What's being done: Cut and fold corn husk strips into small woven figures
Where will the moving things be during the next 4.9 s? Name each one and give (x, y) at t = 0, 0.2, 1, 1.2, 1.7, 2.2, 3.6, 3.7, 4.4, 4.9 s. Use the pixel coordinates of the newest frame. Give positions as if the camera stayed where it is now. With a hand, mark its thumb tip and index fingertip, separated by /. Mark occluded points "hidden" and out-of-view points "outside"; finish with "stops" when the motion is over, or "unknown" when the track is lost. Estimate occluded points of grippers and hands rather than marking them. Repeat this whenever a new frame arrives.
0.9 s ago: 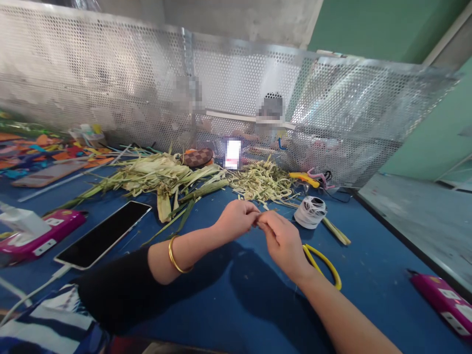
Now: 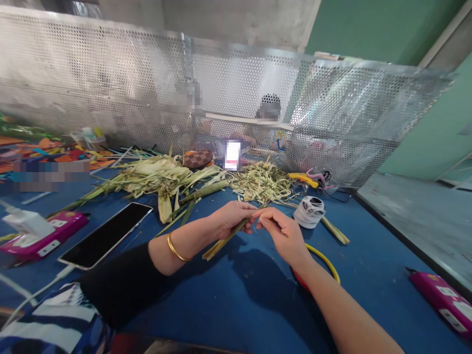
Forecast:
small bundle of green corn husk strips: (230, 236) (230, 239) (235, 254) (237, 258) (234, 260) (233, 272) (229, 266) (231, 268) (228, 271) (229, 280)
left hand: (264, 214)/(260, 218) (260, 217)/(257, 223) (250, 218)/(252, 219) (250, 220)/(254, 222) (249, 223)/(249, 225) (247, 236)/(251, 236) (250, 226)/(250, 231) (251, 226)/(250, 230) (256, 235)/(253, 240) (253, 245)/(259, 246)
right hand: (262, 219)/(258, 226) (257, 220)/(258, 230) (249, 227)/(246, 225) (245, 230)/(245, 235) (253, 225)/(256, 236) (248, 231)/(255, 241) (256, 235)/(255, 243) (255, 234)/(255, 243) (255, 226)/(257, 233) (254, 229)/(256, 233)

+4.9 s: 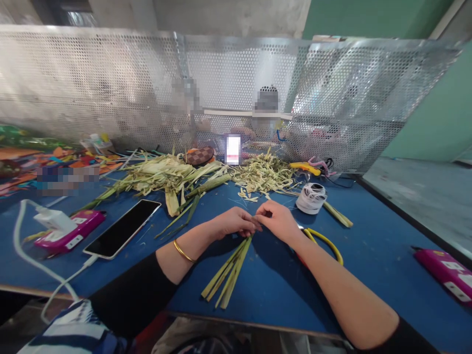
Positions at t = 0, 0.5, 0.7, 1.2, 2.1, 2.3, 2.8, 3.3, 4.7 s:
small bundle of green corn husk strips: (235, 264) (236, 260) (235, 259) (236, 257) (234, 252) (235, 251) (228, 244) (239, 252) (238, 260)
left hand: (256, 231)/(262, 232) (258, 221)/(255, 228) (257, 220)/(255, 226) (256, 223)/(255, 222) (250, 218)/(253, 220) (251, 218)/(252, 220) (240, 216)/(239, 220) (249, 212)/(247, 213) (255, 225)/(254, 226)
right hand: (257, 217)/(258, 221) (258, 220)/(263, 225) (259, 221)/(262, 227) (259, 220)/(251, 213) (255, 222)/(252, 223) (255, 219)/(255, 222) (256, 222)/(259, 227) (252, 216)/(256, 221) (255, 216)/(250, 213)

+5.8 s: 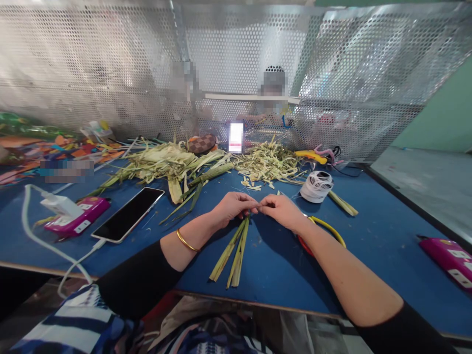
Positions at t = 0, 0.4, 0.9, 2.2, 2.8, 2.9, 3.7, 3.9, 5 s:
small bundle of green corn husk strips: (238, 246) (237, 244) (258, 250) (235, 239) (235, 226) (234, 228) (243, 242) (244, 240) (244, 209)
left hand: (260, 205)/(257, 209) (258, 208)/(258, 206) (259, 210)/(258, 208) (254, 204)/(257, 206) (244, 199)/(243, 205) (243, 199)/(242, 205) (253, 200)/(249, 206) (254, 196)/(249, 203) (263, 196)/(263, 194)
right hand: (259, 209)/(258, 212) (260, 210)/(259, 213) (260, 210)/(248, 193) (256, 209)/(252, 208) (264, 199)/(264, 204) (262, 201)/(265, 209) (254, 205)/(260, 213) (253, 204)/(257, 210) (273, 182)/(270, 184)

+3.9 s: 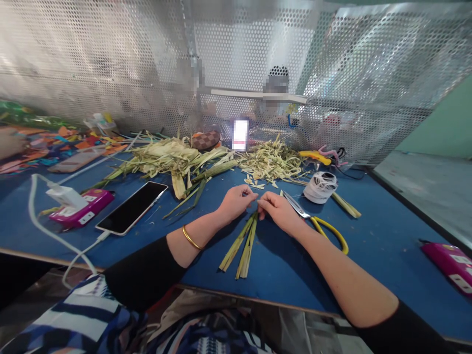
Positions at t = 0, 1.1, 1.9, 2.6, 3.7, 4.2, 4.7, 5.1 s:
small bundle of green corn husk strips: (246, 237) (248, 206) (240, 188) (237, 177) (240, 167) (245, 170) (236, 189) (239, 194)
scissors with red and yellow handles: (310, 222) (310, 222) (309, 221) (298, 187) (278, 198) (281, 193) (287, 199) (290, 203)
left hand: (257, 194)/(253, 200) (266, 194)/(267, 192) (265, 173)/(258, 177) (256, 166)/(253, 172) (249, 167)/(247, 175) (253, 172)/(251, 179) (255, 168)/(247, 172) (250, 166)/(259, 171)
right hand: (256, 202)/(261, 208) (278, 180)/(275, 182) (312, 229)/(310, 219) (300, 185)/(286, 186) (281, 178)/(256, 194) (279, 175)/(259, 189) (280, 203)/(286, 199) (290, 206)/(291, 204)

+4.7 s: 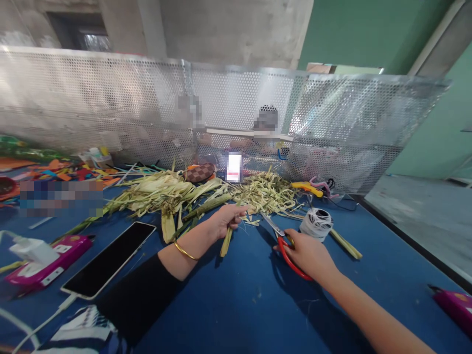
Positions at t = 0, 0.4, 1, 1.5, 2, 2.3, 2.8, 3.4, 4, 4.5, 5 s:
small bundle of green corn husk strips: (231, 230) (235, 236) (242, 264) (254, 246) (261, 210) (261, 209) (269, 211) (274, 210) (272, 214) (277, 216) (261, 244)
scissors with red and yellow handles: (286, 242) (289, 246) (287, 256) stops
left hand: (250, 206)/(243, 211) (245, 205)/(254, 211) (252, 230)/(267, 242) (253, 226)/(265, 244) (270, 244)/(273, 251) (263, 241)/(269, 249) (262, 240)/(273, 248) (266, 239)/(265, 248) (251, 228)/(262, 235) (261, 226)/(266, 240) (269, 243)/(266, 255)
right hand: (279, 244)/(285, 238) (290, 247)/(290, 244) (271, 220)/(271, 221) (264, 237)/(257, 237) (261, 230)/(263, 231) (269, 223)/(269, 223) (267, 224)/(271, 228) (265, 226)/(266, 226) (264, 234)/(260, 236) (269, 224)/(268, 224) (260, 234)/(261, 233)

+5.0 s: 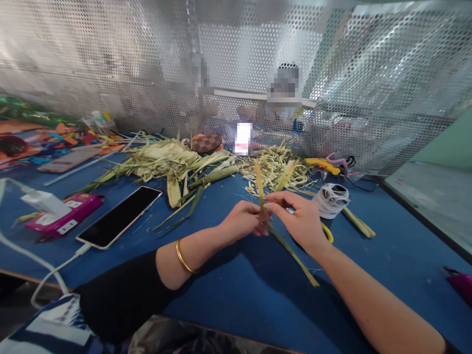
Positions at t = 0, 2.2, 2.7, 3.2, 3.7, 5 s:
small bundle of green corn husk strips: (267, 213) (258, 205) (258, 207) (268, 212) (265, 207) (266, 215)
left hand: (275, 214)/(271, 225) (260, 197)/(264, 198) (259, 199)/(265, 197) (277, 215)/(279, 218) (265, 203)/(274, 210) (276, 213)/(279, 221)
right hand: (268, 203)/(268, 203) (265, 217)/(263, 220) (271, 214)/(262, 218) (273, 196)/(276, 201) (275, 198)/(277, 201) (270, 201)/(271, 207)

